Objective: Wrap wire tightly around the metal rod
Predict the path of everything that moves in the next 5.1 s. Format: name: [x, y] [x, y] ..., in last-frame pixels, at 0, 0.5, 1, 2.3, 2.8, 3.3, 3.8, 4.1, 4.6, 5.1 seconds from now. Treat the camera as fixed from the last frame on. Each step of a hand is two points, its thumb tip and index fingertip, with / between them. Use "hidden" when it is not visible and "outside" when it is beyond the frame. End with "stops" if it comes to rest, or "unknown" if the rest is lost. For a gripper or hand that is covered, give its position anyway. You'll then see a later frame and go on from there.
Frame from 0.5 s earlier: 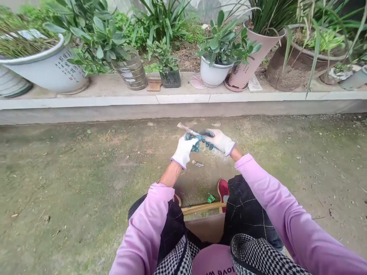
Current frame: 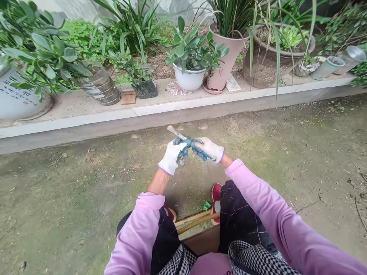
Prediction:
long dark wire-wrapped stick: [187, 141] [177, 144] [179, 143] [177, 144] [177, 144] [181, 138] [187, 166] [193, 164] [187, 144] [186, 152]
short brown wire-wrapped stick: [181, 158] [177, 171] hidden hidden [172, 184] [171, 182] [169, 181] [174, 179] [179, 178] hidden
left hand: [191, 143]/[187, 140] [182, 142]/[176, 146] [181, 146]/[177, 146] [180, 146]/[179, 146] [179, 145]/[175, 149] [183, 148]/[182, 150] [181, 163]/[181, 164] [184, 168]/[178, 172] [188, 155]/[186, 156] [182, 156]/[182, 156]
right hand: [186, 144]/[191, 150] [184, 150]/[181, 148] [178, 145]/[182, 150] [180, 153]/[183, 152] [185, 150]/[182, 146] [184, 146]/[187, 145] [187, 170]/[195, 170] [188, 162]/[187, 159] [191, 149]/[193, 150] [183, 157]/[191, 158]

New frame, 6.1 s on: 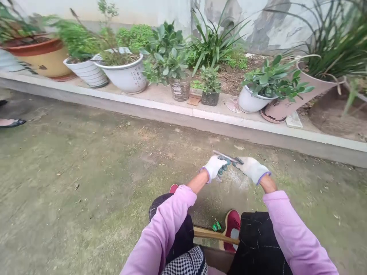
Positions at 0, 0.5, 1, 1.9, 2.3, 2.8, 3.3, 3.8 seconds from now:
long dark wire-wrapped stick: [229, 158] [232, 156] [226, 152] [232, 151] [237, 149] [239, 147] [255, 143] [253, 143]
short brown wire-wrapped stick: hidden [223, 168] [218, 169] [223, 164] [226, 162] [222, 159] [223, 161] [223, 149]
left hand: [228, 164]/[228, 164] [233, 160]/[230, 154] [231, 158]/[226, 156] [225, 160]/[225, 163] [229, 158]/[227, 156] [218, 161]/[223, 151] [231, 160]/[230, 153] [230, 151]/[227, 150]
right hand: [236, 165]/[235, 168] [232, 159]/[230, 164] [231, 158]/[229, 157] [230, 155]/[233, 158] [234, 152]/[235, 155] [240, 152]/[235, 155] [253, 143]/[250, 149] [253, 148]/[247, 152]

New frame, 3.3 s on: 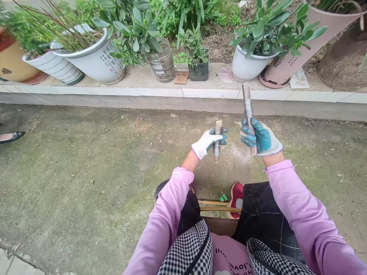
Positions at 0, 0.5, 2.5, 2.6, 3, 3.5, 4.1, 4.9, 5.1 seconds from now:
long dark wire-wrapped stick: [249, 116] [246, 116] [180, 158] [179, 162] [207, 135] [252, 111] [252, 113] [256, 111] [249, 115]
short brown wire-wrapped stick: [217, 141] [217, 128] hidden hidden hidden [201, 138] [202, 140] [201, 131] [209, 132]
left hand: [226, 138]/[224, 131] [224, 129]/[221, 128] unknown
right hand: [246, 116]/[244, 124] [246, 123]/[241, 127] [190, 167]/[187, 162] [189, 171]/[186, 165] [208, 150]/[207, 153] [249, 108]/[247, 114] [248, 111]/[248, 117] [253, 111]/[252, 116] [245, 116]/[243, 120]

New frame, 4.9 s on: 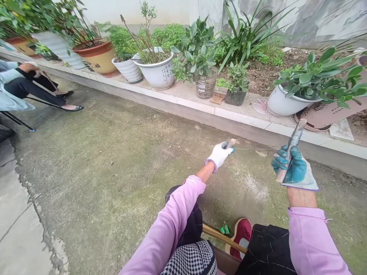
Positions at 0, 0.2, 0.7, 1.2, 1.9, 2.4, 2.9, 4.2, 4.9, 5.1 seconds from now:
long dark wire-wrapped stick: [291, 147] [283, 149] [282, 147] [258, 154] [255, 150] [249, 161] hidden [250, 165] [249, 161] [251, 163]
short brown wire-wrapped stick: [227, 149] [234, 152] [228, 165] [226, 168] [223, 172] hidden hidden hidden hidden hidden
left hand: [236, 149]/[234, 148] [241, 156]/[240, 152] [237, 147]/[234, 148] [235, 158]/[237, 151] [245, 160]/[244, 159] [240, 161]/[240, 161] unknown
right hand: [289, 146]/[286, 150] [279, 149]/[274, 152] [280, 148]/[274, 151] [254, 153]/[254, 156] [248, 155]/[254, 158] [247, 168]/[247, 170] unknown

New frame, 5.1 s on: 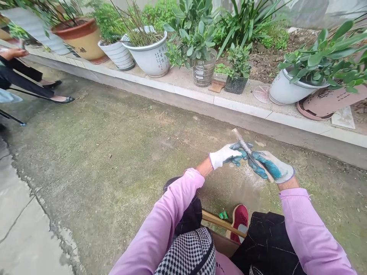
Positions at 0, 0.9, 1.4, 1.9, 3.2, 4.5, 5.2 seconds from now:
long dark wire-wrapped stick: [250, 154] [239, 146] [236, 145] [235, 145] [241, 144] [274, 128] [299, 124]
short brown wire-wrapped stick: hidden hidden hidden hidden hidden [237, 151] [244, 139]
left hand: [248, 158]/[252, 152] [247, 146]/[238, 147] [248, 144]/[237, 146] [244, 146]/[237, 147] [246, 148]/[241, 147] [248, 152]/[248, 142] [244, 140]/[238, 138]
right hand: [249, 155]/[251, 164] [239, 157]/[244, 159] [240, 157]/[242, 158] [241, 158]/[243, 159] [246, 152]/[245, 152] [272, 138]/[265, 143] [279, 140]/[273, 138]

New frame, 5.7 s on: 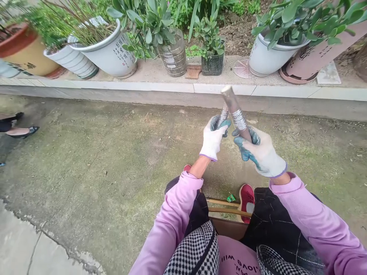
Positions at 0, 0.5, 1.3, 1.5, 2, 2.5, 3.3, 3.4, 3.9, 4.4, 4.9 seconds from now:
long dark wire-wrapped stick: [239, 120] [244, 126] [312, 97] [313, 93] [284, 93] [270, 96] [277, 103] [277, 105] [271, 115] [269, 114] [295, 89]
short brown wire-wrapped stick: [222, 119] [215, 130] [223, 129] [226, 131] [214, 128] [219, 127] [230, 134] [229, 133] [230, 129] [228, 127] [224, 131]
left hand: [229, 123]/[223, 118] [219, 118]/[217, 126] [230, 132]/[232, 127] [231, 134]/[233, 130] [213, 121]/[221, 123] [223, 129]/[222, 123] [227, 134]/[234, 138] [225, 133]/[232, 137] [233, 134]/[228, 129] [236, 133]/[223, 128] [222, 132]/[230, 136]
right hand: [231, 140]/[235, 137] [233, 146]/[238, 143] [280, 127]/[283, 123] [286, 112]/[293, 108] [251, 138]/[259, 145] [233, 137]/[240, 135] [237, 134]/[248, 129] [236, 135]/[248, 129] [228, 147]/[230, 137] [232, 135]/[241, 131] [246, 116]/[255, 121]

